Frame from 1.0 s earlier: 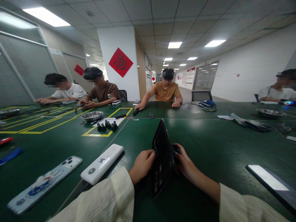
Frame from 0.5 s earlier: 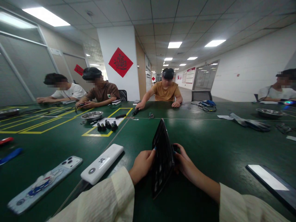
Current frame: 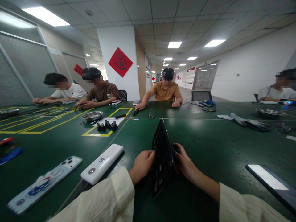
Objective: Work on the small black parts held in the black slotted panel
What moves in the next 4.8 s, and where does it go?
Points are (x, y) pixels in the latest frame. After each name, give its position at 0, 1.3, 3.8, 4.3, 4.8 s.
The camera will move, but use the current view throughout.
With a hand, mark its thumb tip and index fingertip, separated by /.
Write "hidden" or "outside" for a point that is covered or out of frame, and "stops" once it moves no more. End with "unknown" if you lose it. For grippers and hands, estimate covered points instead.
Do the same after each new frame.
black slotted panel: (163, 158) (162, 158) (159, 163) stops
right hand: (174, 152)/(173, 145) (174, 151)/(173, 145) (175, 157)/(178, 140) stops

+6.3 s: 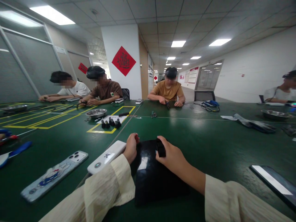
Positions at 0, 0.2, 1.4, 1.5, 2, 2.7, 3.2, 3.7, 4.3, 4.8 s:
black slotted panel: (156, 170) (157, 170) (157, 161) stops
black hinged bracket: (160, 149) (160, 149) (163, 139) (164, 142) stops
right hand: (158, 153)/(158, 138) (158, 152)/(158, 138) (154, 160)/(148, 148) (151, 169)/(142, 159) (146, 181)/(147, 177) (147, 183)/(148, 180) (149, 182)/(149, 179) (148, 184)/(145, 173) (142, 190)/(140, 163) (142, 189)/(140, 165)

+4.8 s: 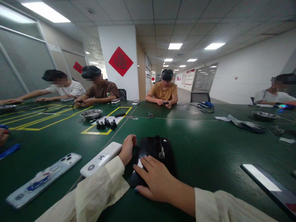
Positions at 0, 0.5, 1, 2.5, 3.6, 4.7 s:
black slotted panel: (153, 160) (155, 159) (158, 157) (199, 141) (231, 140) (231, 139)
black hinged bracket: (158, 144) (159, 142) (160, 140) (200, 132) (232, 130) (232, 130)
right hand: (136, 191)/(135, 166) (142, 187)/(135, 170) (134, 184)/(136, 162) (175, 143)/(177, 137) (213, 140)/(210, 139) (212, 139)/(210, 139)

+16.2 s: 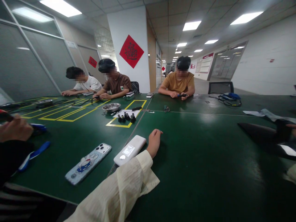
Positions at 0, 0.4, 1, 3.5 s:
black slotted panel: (273, 141) (273, 141) (273, 141) (223, 125)
black hinged bracket: hidden (240, 119) (168, 141) (168, 141)

